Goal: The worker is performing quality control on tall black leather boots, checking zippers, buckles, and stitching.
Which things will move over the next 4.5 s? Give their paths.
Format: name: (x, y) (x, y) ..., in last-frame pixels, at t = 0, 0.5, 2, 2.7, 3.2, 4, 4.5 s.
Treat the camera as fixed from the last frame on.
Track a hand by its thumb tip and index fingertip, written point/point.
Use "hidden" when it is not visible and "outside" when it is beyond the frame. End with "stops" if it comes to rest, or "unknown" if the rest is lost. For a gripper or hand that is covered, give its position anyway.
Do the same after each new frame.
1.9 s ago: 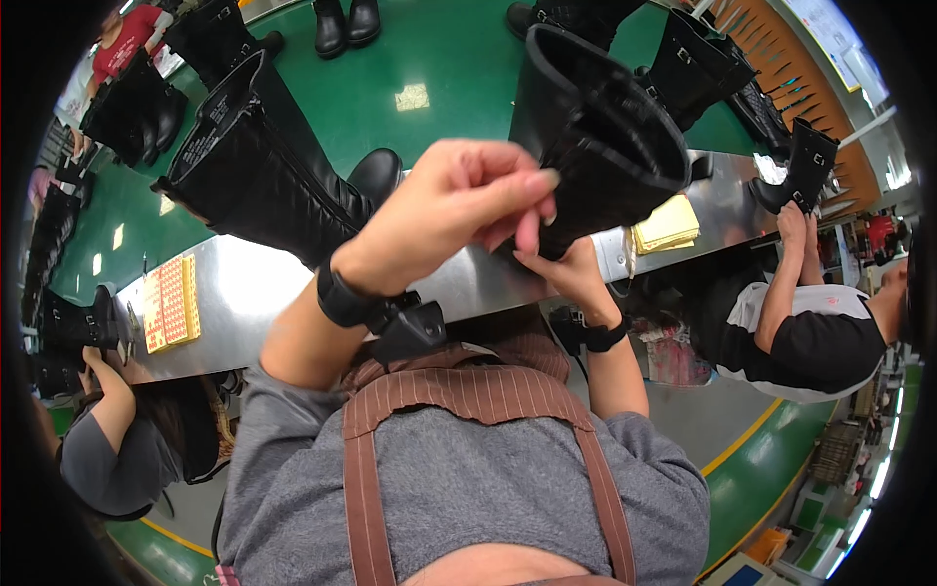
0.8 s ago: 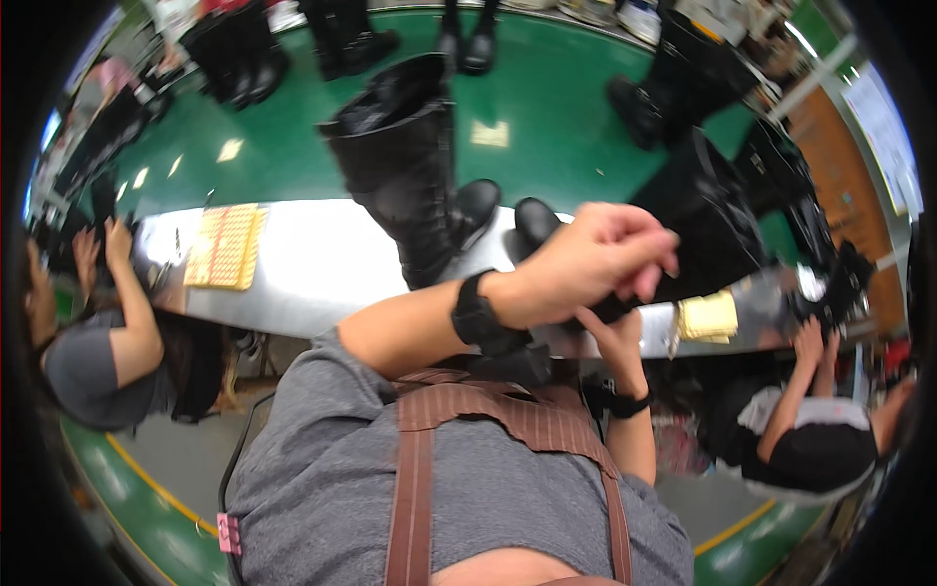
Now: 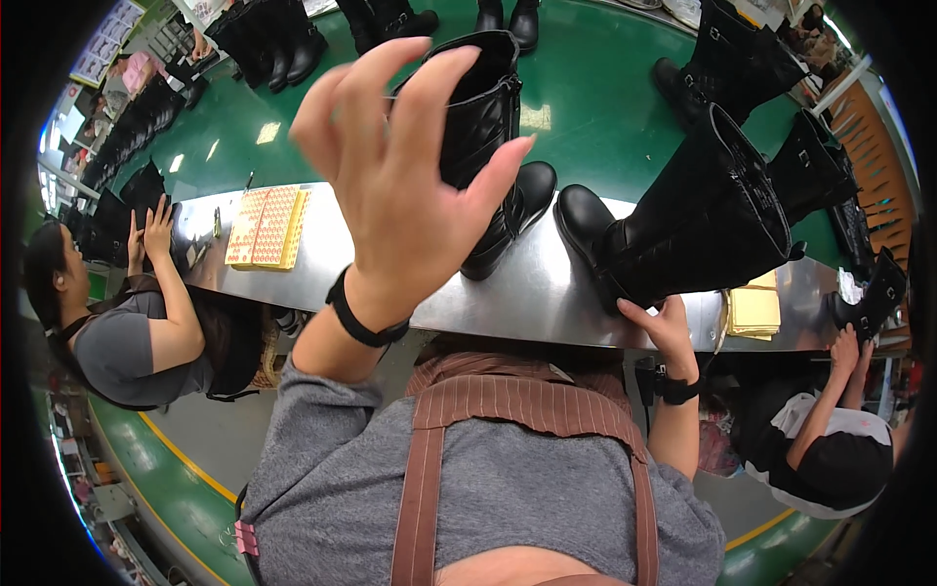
tall black quilted boot: (688, 227) (687, 230) (649, 157) (662, 174) (629, 282) (606, 106) (606, 111)
tall black quilted boot: (480, 139) (494, 156) (464, 130) (441, 145) (539, 276) (514, 92) (520, 102)
left hand: (492, 143)/(454, 94) (499, 111)/(490, 98) (513, 156)/(534, 149) (525, 190)/(524, 164) (501, 166)/(536, 172) (476, 143)/(504, 141) (479, 144)/(499, 144)
right hand: (619, 306)/(629, 274) (620, 306)/(638, 276) (616, 180)/(592, 163) (587, 208)/(581, 183) (614, 196)/(599, 172) (629, 177)/(607, 163) (629, 176)/(609, 164)

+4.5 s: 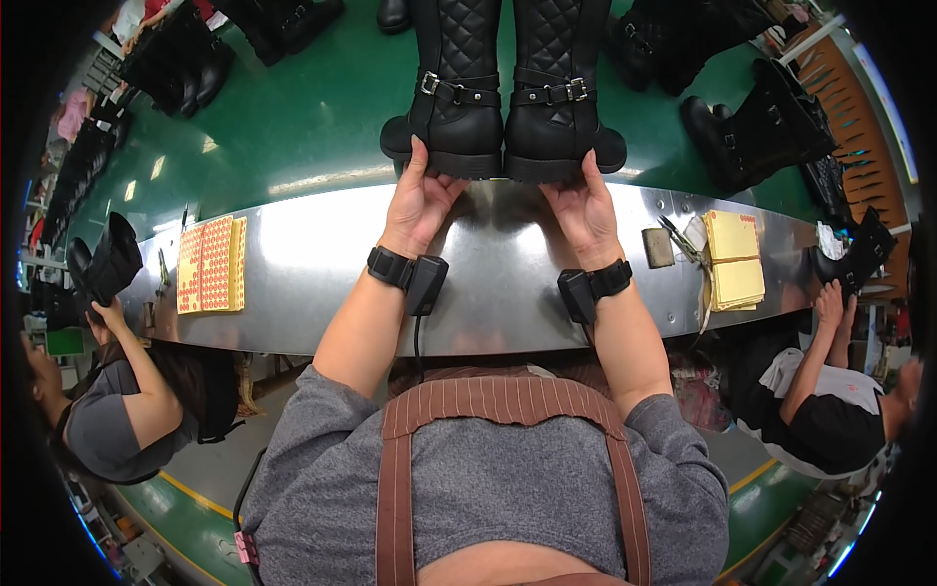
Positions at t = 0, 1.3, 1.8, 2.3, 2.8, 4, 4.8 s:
tall black quilted boot: (559, 81) (651, 184) (647, 239) (670, 198) (679, 218) (556, 202) (514, 42)
tall black quilted boot: (457, 81) (527, 111) (650, 164) (670, 138) (669, 154) (586, 80) (560, 51)
left hand: (412, 140)/(438, 133) (430, 167)/(478, 150) (456, 151)/(518, 161) (472, 154)/(490, 143) (476, 159)/(487, 140) (531, 233)/(521, 178) (373, 154)/(384, 147)
right hand: (592, 154)/(567, 140) (551, 229)/(556, 143) (591, 213)/(591, 162) (585, 211)/(596, 162) (599, 217)/(612, 182) (630, 240)/(623, 134) outside

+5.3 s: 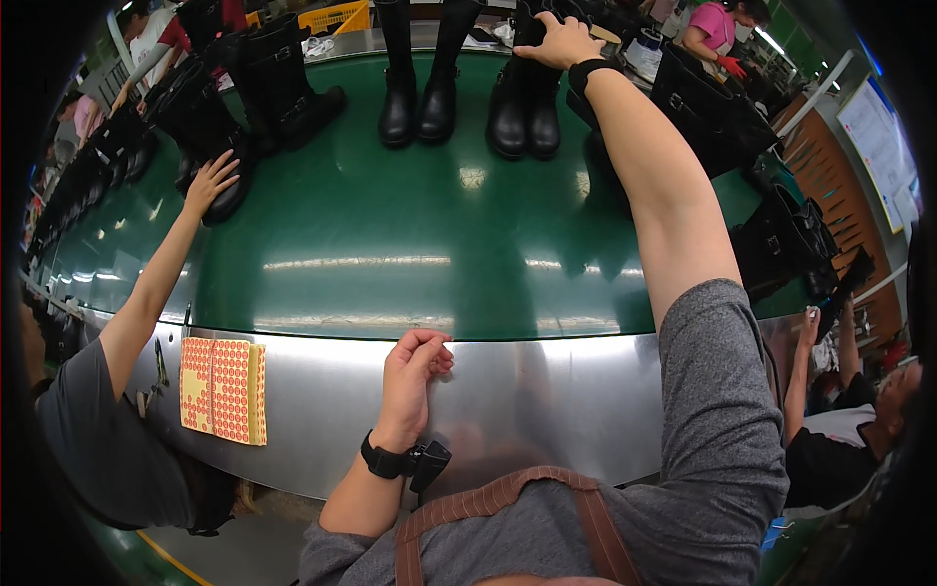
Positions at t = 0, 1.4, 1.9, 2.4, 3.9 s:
tall black quilted boot: (511, 91) (478, 86) stops
pair of black buckled boots: (703, 125) (665, 145) (621, 139) (311, 121) (250, 185)
left hand: (433, 338)/(444, 338) (455, 345)/(463, 348) (475, 326)/(478, 330) (473, 324)/(474, 329) (422, 319)/(432, 325)
right hand: (517, 52)/(540, 16) (706, 112)/(723, 100) (653, 50)/(671, 42) outside (623, 353)/(616, 350)

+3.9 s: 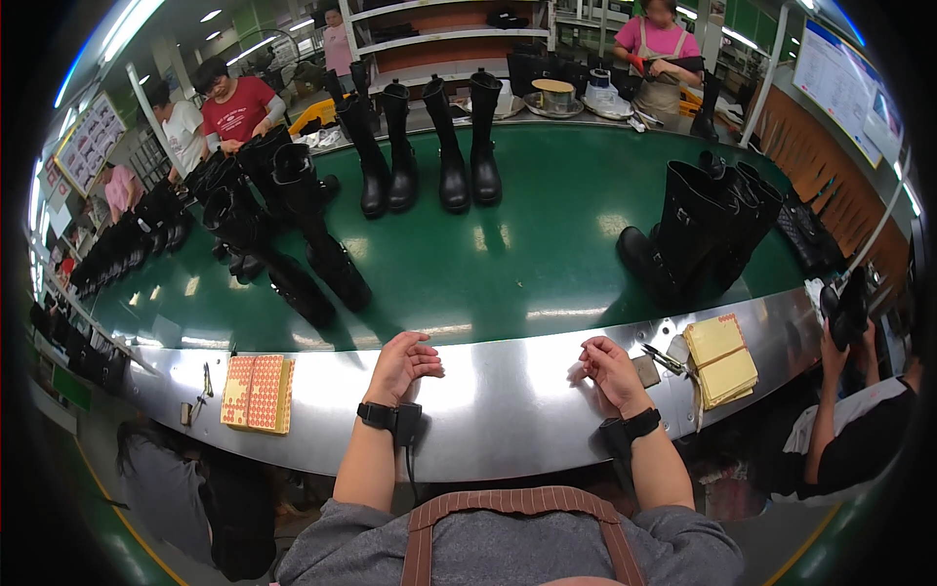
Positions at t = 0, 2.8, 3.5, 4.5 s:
left hand: (416, 334)/(424, 339) (460, 394)/(464, 391) (498, 334)/(508, 342) (507, 342)/(515, 352)
right hand: (589, 347)/(582, 346) (725, 358)/(695, 331) (547, 324)/(528, 333) (532, 339)/(523, 347)

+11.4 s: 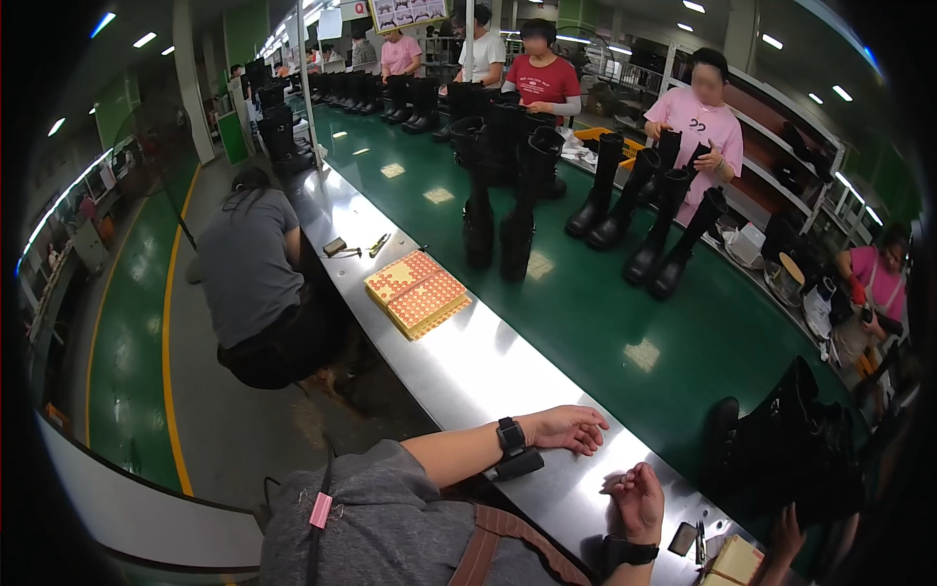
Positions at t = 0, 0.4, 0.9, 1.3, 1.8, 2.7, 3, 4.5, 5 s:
pair of black buckled boots: (769, 447) (769, 447) (769, 447) (769, 447) (769, 447) (769, 447) (769, 447) (769, 447) (746, 414)
left hand: (598, 421)/(605, 429) (598, 417)/(605, 427) (598, 415)/(605, 425) (604, 412)/(611, 422) (595, 411)/(602, 422) (610, 278)/(599, 260) (617, 274)/(608, 256) (580, 399)/(579, 408) (586, 414)/(589, 420)
right hand: (647, 466)/(639, 471) (647, 465)/(638, 471) (647, 465)/(638, 470) (654, 462)/(645, 464) (646, 465)/(638, 470) (639, 475)/(633, 479) (639, 478)/(631, 482) (796, 433)/(830, 402) (783, 392)/(802, 387)

